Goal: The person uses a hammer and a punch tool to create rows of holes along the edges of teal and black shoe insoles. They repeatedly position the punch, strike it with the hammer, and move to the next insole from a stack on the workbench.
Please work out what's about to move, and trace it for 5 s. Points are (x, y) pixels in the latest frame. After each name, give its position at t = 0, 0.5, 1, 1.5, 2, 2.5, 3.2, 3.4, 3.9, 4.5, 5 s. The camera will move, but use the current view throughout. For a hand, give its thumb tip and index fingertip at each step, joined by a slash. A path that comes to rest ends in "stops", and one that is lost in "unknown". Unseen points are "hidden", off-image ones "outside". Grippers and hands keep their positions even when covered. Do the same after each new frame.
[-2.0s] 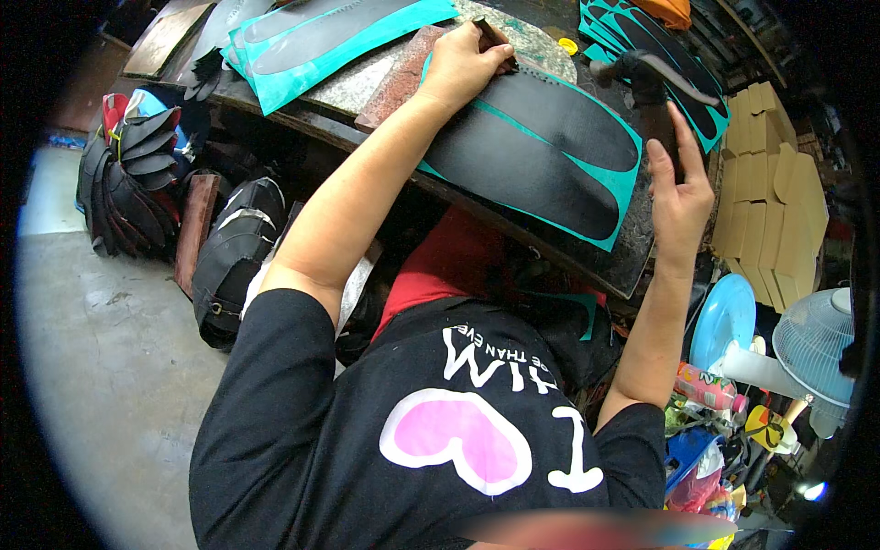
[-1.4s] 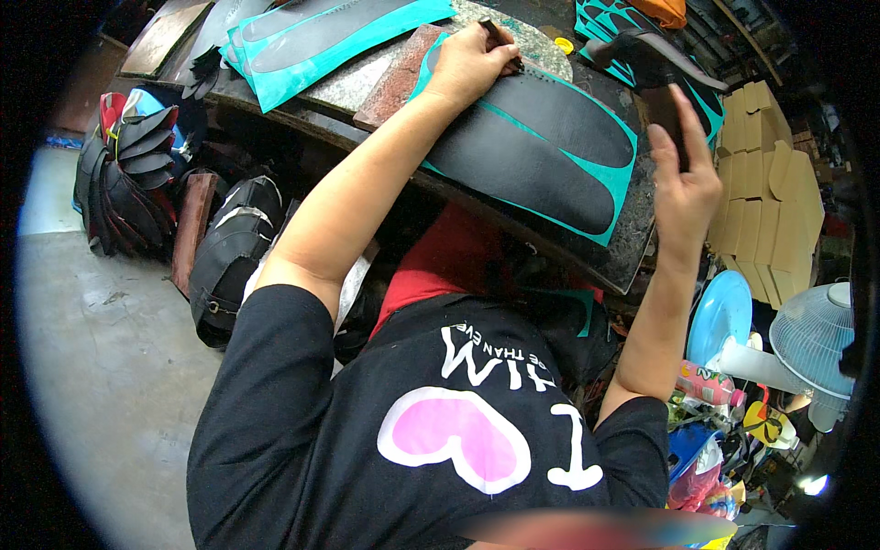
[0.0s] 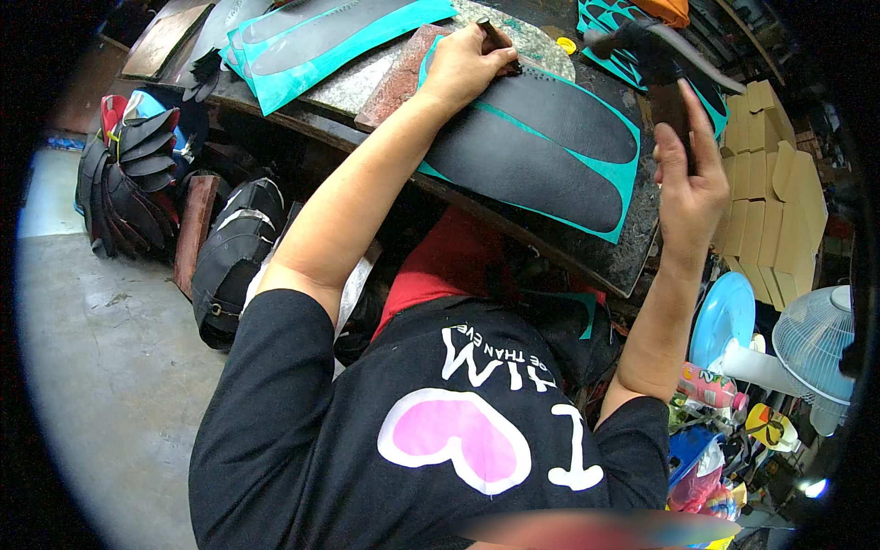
claw hammer with wooden handle: (668, 99) (671, 101) (644, 119) (711, 108) (646, 175) (614, 145) (675, 124) (621, 130) (612, 136) (625, 146) (638, 154)
metal hole punch: (499, 44) (509, 47) (488, 28) (526, 51) (491, 16) (460, 60) (509, 67) (482, 61) (523, 88) (515, 77) (521, 83)
teal sheet with two black insoles: (529, 135) (529, 135) (529, 135) (529, 135) (530, 121) (487, 90) (509, 97) stops
left hand: (514, 53)/(505, 45) (523, 51)/(516, 47) (514, 39)/(502, 38) (534, 64)/(525, 50) (500, 10)/(490, 5) (479, 62)/(474, 57) (511, 75)/(503, 62) (504, 69)/(495, 61) (520, 86)/(511, 74) (527, 88)/(522, 79) (536, 95)/(529, 82)
right hand: (658, 130)/(681, 95) (661, 129)/(683, 96) (639, 136)/(656, 106) (663, 124)/(697, 86) (647, 190)/(643, 186) (610, 167)/(606, 155) (645, 148)/(680, 103) (617, 151)/(635, 117) (613, 158)/(636, 118) (623, 170)/(642, 130) (628, 176)/(653, 140)

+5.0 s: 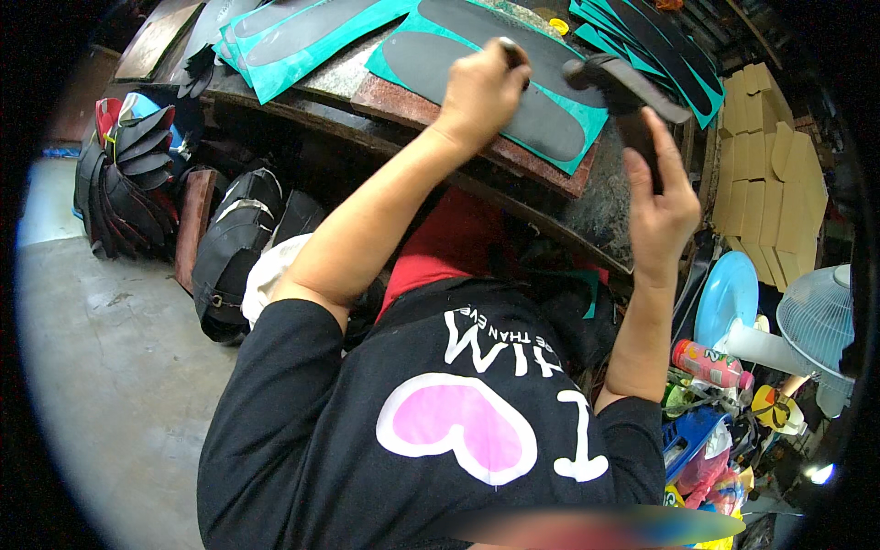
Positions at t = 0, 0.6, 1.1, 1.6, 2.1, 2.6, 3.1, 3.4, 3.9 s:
claw hammer with wooden handle: (634, 126) (672, 139) (638, 152) (702, 126) (719, 138) (701, 137) (686, 129) (627, 139) (635, 147)
metal hole punch: (514, 62) (519, 70) (478, 36) (507, 55) (495, 55) (505, 60) (512, 66) (544, 90) (552, 92)
left hand: (530, 73)/(522, 61) (538, 76)/(531, 70) (503, 44)/(494, 38) (509, 64)/(505, 53) (511, 65)/(503, 54) (519, 67)/(510, 58) (524, 73)/(518, 65) (541, 89)/(538, 79) (551, 97)/(547, 86)
right hand: (625, 148)/(648, 112) (661, 171)/(685, 136) (633, 175)/(650, 146) (655, 145)/(684, 105) (679, 159)/(715, 123) (670, 162)/(698, 128) (675, 162)/(703, 129) (621, 167)/(642, 134) (631, 184)/(662, 164)

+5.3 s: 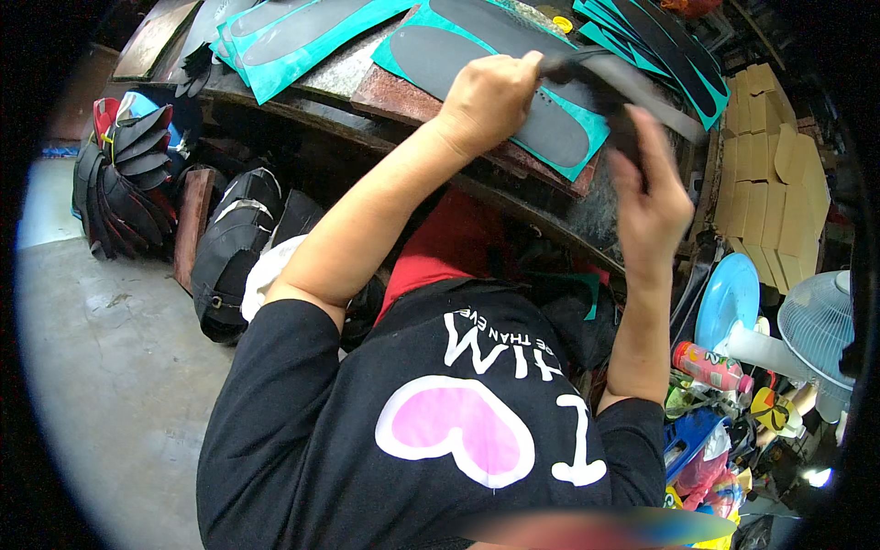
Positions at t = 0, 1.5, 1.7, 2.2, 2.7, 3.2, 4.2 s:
claw hammer with wooden handle: (622, 126) (650, 127) (718, 132) (687, 121) (663, 126) (642, 148) (725, 147)
metal hole punch: (532, 74) (484, 50) (491, 50) (500, 56) (508, 60) (474, 43) (509, 60)
left hand: (538, 82)/(532, 67) (500, 55)/(493, 47) (507, 59)/(497, 48) (511, 60)/(504, 53) (524, 67)/(515, 62) (495, 43)/(490, 40) (521, 69)/(512, 59)
right hand: (625, 147)/(652, 105) (645, 150)/(665, 115) (694, 164)/(725, 127) (676, 157)/(698, 123) (653, 157)/(675, 123) (635, 171)/(652, 139) (699, 179)/(734, 144)

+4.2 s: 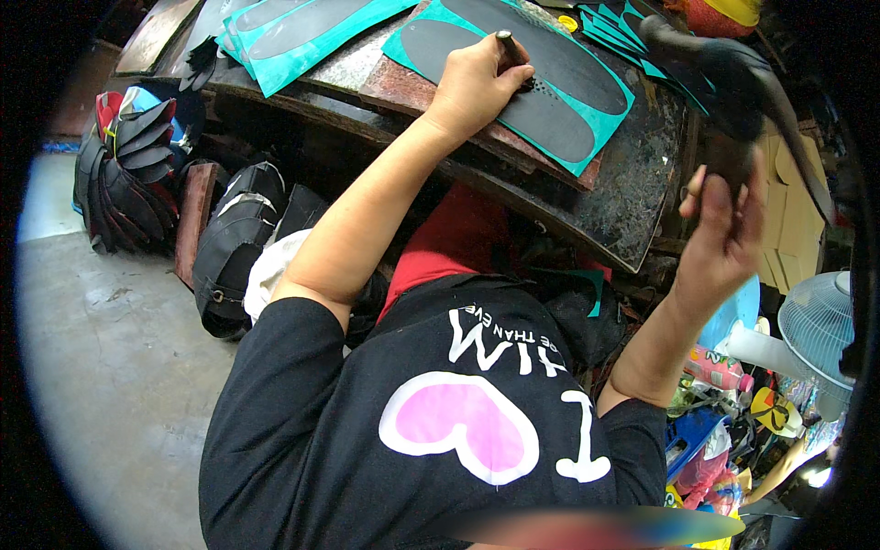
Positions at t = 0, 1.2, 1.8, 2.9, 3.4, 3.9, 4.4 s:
claw hammer with wooden handle: (729, 146) (652, 158) hidden (642, 174) (642, 174) hidden hidden
metal hole punch: (516, 58) (465, 36) (413, 34) (321, 17) (346, 22) (346, 28) (379, 72)
teal sheet with two black insoles: (523, 74) (523, 74) (518, 63) (426, 18) (311, 5) stops
teal sheet with two black insoles: (668, 58) (668, 58) (668, 58) (668, 58) (683, 58) (575, 46) (510, 114)
left hand: (528, 67)/(519, 57) (487, 34)/(478, 34) (429, 33)/(424, 29) (345, 12)/(334, 10) (368, 15)/(359, 17) (356, 17)/(352, 16) (393, 68)/(391, 64)
right hand: (703, 177)/(737, 143) (645, 177)/(662, 156) (591, 160)/(615, 123) (630, 142)/(630, 113) (683, 97)/(692, 71) (616, 120)/(609, 98) (595, 115)/(607, 87)

